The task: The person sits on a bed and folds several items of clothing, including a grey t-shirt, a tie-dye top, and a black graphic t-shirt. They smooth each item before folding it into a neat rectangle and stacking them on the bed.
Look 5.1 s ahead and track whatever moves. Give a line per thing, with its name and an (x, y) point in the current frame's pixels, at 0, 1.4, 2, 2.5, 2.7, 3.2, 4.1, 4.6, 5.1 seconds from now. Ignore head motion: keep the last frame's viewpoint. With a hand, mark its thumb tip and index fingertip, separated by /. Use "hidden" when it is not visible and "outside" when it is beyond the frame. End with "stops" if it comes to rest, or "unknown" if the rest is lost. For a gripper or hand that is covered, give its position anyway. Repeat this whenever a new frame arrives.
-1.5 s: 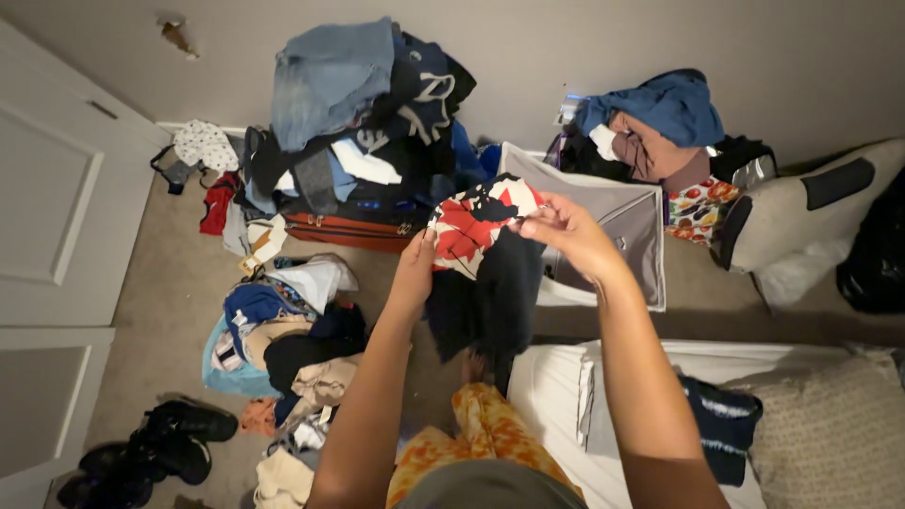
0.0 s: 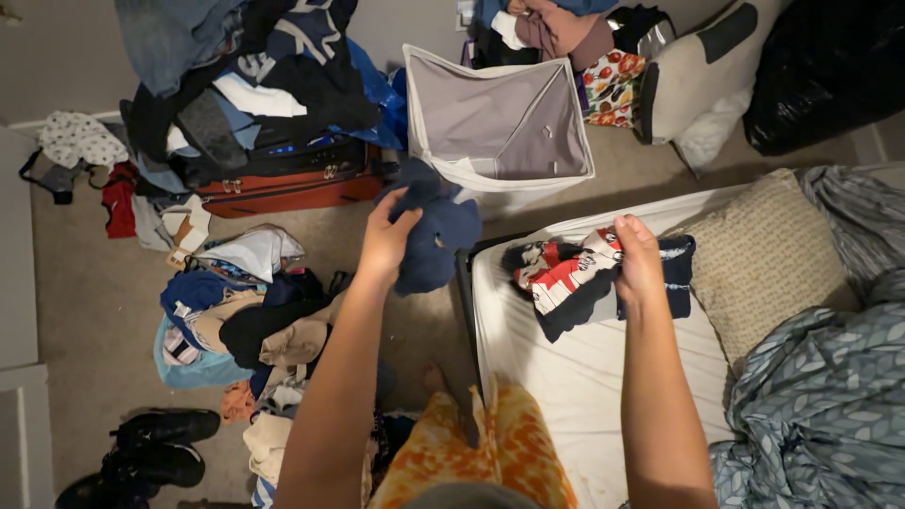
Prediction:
black graphic t-shirt: (573, 280) (585, 303) (621, 296) (661, 345) (681, 363) (610, 360) (564, 349) (584, 359) (601, 376)
crumpled navy blue garment: (431, 230) (520, 263) (537, 300) stops
left hand: (418, 209)/(417, 191) (487, 261)/(476, 251) (522, 286)/(524, 264) (548, 347)/(559, 310) (569, 360)/(571, 351) (484, 364)/(479, 360) (472, 372)/(471, 366) (522, 347)/(518, 344) (567, 370)/(558, 339)
right hand: (620, 218)/(615, 228) (639, 270)/(635, 275) (680, 243)/(678, 248) (756, 265)/(735, 280) (769, 279)/(747, 299) (706, 290)/(701, 302) (640, 349)/(638, 352) (580, 372)/(576, 362) (592, 346)/(581, 339)

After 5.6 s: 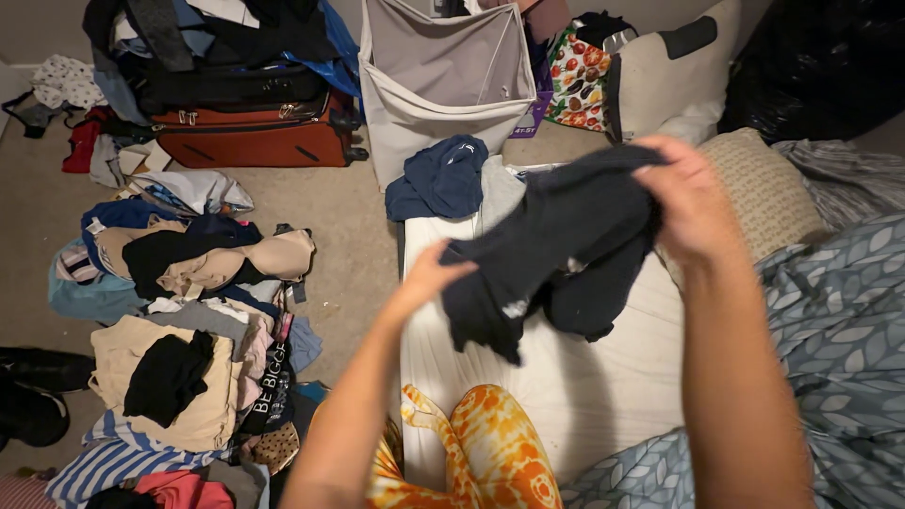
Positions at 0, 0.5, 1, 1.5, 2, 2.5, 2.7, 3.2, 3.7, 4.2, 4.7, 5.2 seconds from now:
black graphic t-shirt: (559, 247) (528, 237) (480, 292) (502, 310) (458, 294) (467, 261) (490, 270) (483, 292) (501, 300) (503, 253) (542, 108) (534, 284)
left hand: (469, 266)/(457, 241) (382, 196)/(382, 188) (416, 242)/(410, 201) (415, 271)/(412, 264) (333, 238)/(321, 221) (302, 201)/(312, 180) (294, 190)/(309, 171) (311, 224)/(332, 208) (342, 283)/(334, 254) (290, 198)/(295, 170) (238, 50)/outside (356, 331)/(391, 297)
right hand: (639, 172)/(629, 153) (672, 153)/(664, 150) (504, 245)/(501, 236) (500, 305)/(498, 292) (586, 324)/(587, 333) (664, 263)/(673, 271) (727, 273)/(724, 264) (669, 301)/(675, 280) (674, 301)/(673, 279) (743, 224)/(735, 215) outside (765, 370)/(763, 365)

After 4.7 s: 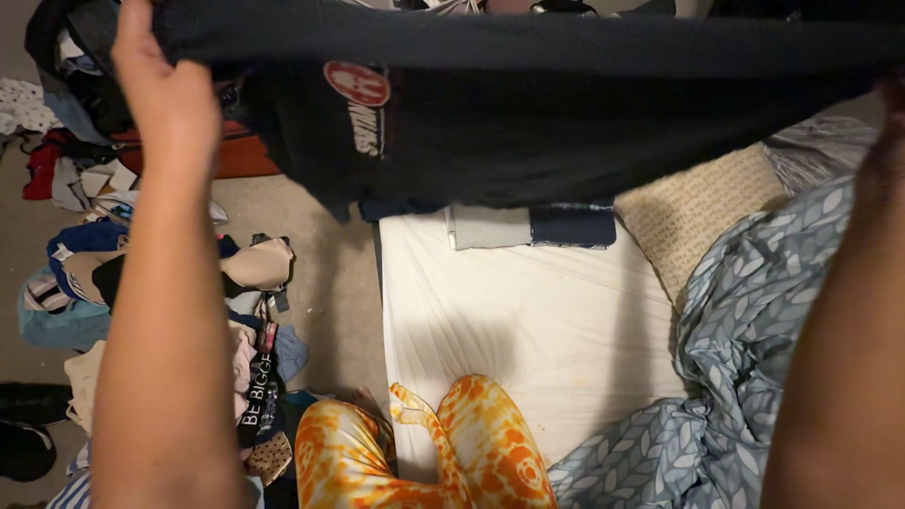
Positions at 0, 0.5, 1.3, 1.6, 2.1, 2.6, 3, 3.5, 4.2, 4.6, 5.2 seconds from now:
black graphic t-shirt: (495, 106) (513, 277) (519, 290) (517, 280) (514, 292) (521, 285) (521, 290) (515, 318) (488, 254) (492, 285) (490, 288)
left hand: (200, 75)/(195, 6) (344, 337)/(375, 301) (386, 355)/(402, 317) (395, 307)/(391, 296) (418, 316)/(399, 301) (425, 317)/(404, 299) (353, 324)/(354, 321) (326, 392)/(327, 382) (147, 216)/(157, 221) (166, 214)/(172, 223) (221, 236)/(227, 221)
right hand: (895, 88)/(901, 65) (742, 339)/(739, 334) (668, 333)/(662, 334) (639, 293)/(636, 297) (613, 309)/(627, 304) (660, 299)/(652, 295) (696, 330)/(687, 330) (683, 376)/(681, 388) (819, 253)/(821, 242) (792, 232)/(804, 227) (750, 269)/(742, 259)

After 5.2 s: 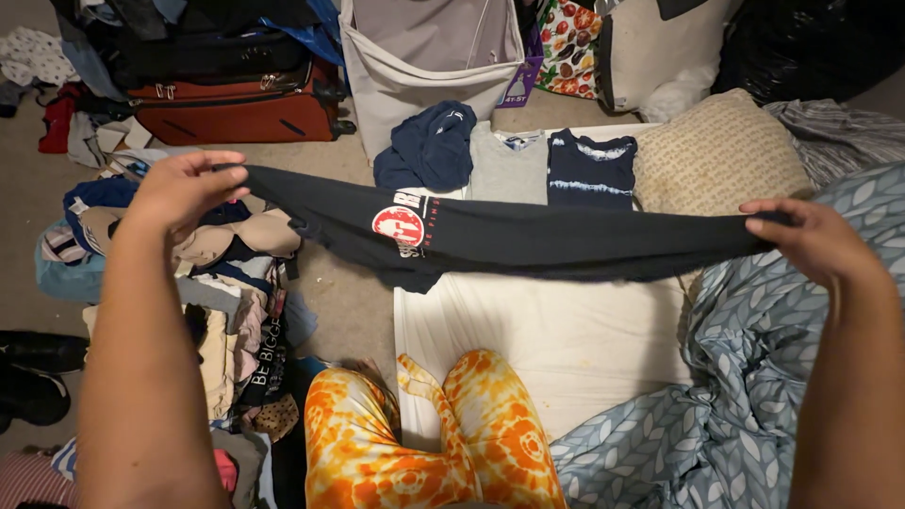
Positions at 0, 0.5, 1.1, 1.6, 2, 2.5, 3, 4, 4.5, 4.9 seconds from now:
black graphic t-shirt: (495, 238) (497, 220) (500, 164) (518, 269) (520, 275) (524, 277) (523, 272) (533, 270) (536, 286) (541, 294)
left hand: (236, 175)/(240, 162) (236, 147)/(221, 140) (259, 199)/(250, 187) (338, 333)/(341, 324) (345, 354)/(350, 342) (413, 301)/(411, 286) (409, 267)/(407, 265) (401, 298)/(395, 278) (467, 230)/(481, 201) (451, 228)/(459, 208)
right hand: (755, 225)/(748, 215) (769, 193)/(774, 186) (777, 216)/(776, 198) (673, 334)/(667, 325) (667, 348)/(662, 339) (556, 294)/(557, 289) (462, 255)/(456, 253) (508, 299)/(503, 293) (659, 236)/(672, 235) (683, 230)/(680, 232)

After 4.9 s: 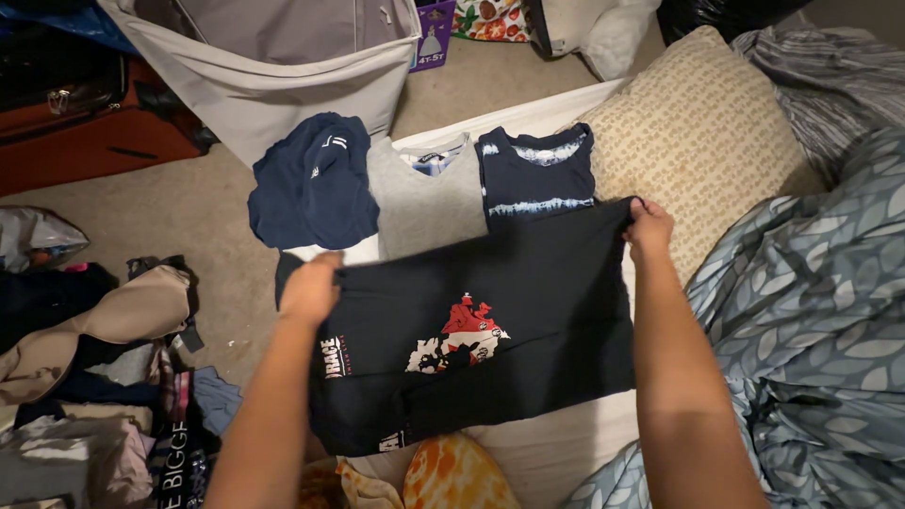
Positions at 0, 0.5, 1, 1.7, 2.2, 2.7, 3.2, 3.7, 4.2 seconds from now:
black graphic t-shirt: (474, 332) (466, 331) (470, 341) (472, 382) (468, 374) (472, 389) (465, 398) (472, 399) (419, 406)
left hand: (334, 288)/(339, 257) (282, 277)/(287, 254) (269, 343)/(275, 325) (290, 454)/(302, 421) (323, 461)/(336, 436) (311, 410)/(331, 386) (358, 416)/(340, 403) (380, 420)/(372, 392) (399, 414)/(402, 394)
right hand: (630, 201)/(626, 202) (642, 191)/(635, 199) (662, 210)/(657, 213) (648, 316)/(659, 320) (608, 351)/(623, 330) (368, 440)/(379, 396) (542, 356)/(543, 352) (608, 368)/(616, 340) (434, 426)/(435, 368)

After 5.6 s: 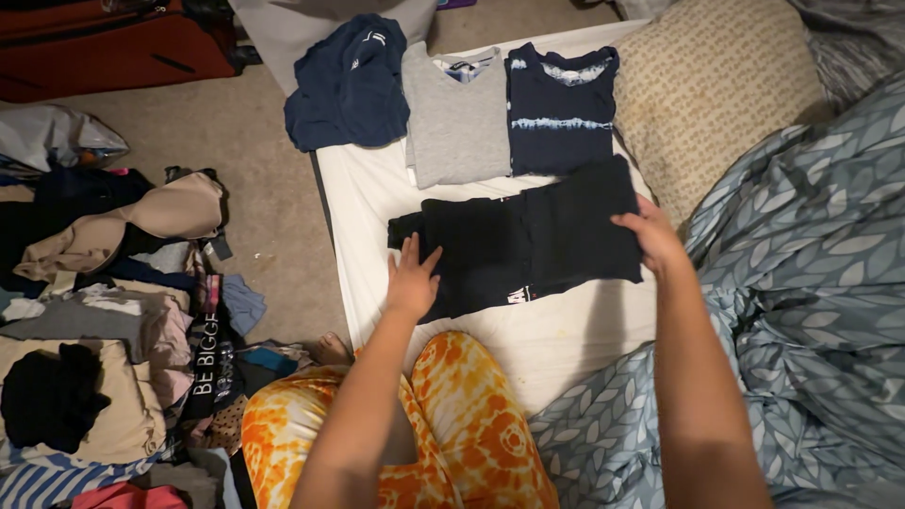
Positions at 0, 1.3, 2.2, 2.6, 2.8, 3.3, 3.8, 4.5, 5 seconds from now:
black graphic t-shirt: (520, 243) (458, 255) (497, 236) (580, 163) (627, 58) (587, 92) (570, 77) stops
crumpled navy blue garment: (348, 86) (348, 86) (348, 86) (348, 86) (348, 86) (348, 86) (348, 86) (355, 61) (269, 131)
left hand: (437, 277)/(438, 247) (416, 281)/(417, 256) (443, 209)/(451, 195) (516, 144)/(520, 89) (562, 56)/outside (540, 157)/(530, 103) (421, 132)/(435, 102) (361, 90)/(362, 74) (157, 76)/(152, 35)
right hand: (612, 221)/(609, 193) (501, 239)/(507, 229) (513, 286)/(480, 264) (586, 220)/(559, 193) (623, 147)/(598, 114) (568, 175)/(562, 129) (538, 174)/(562, 114) (467, 168)/(466, 126) (279, 198)/(289, 144)

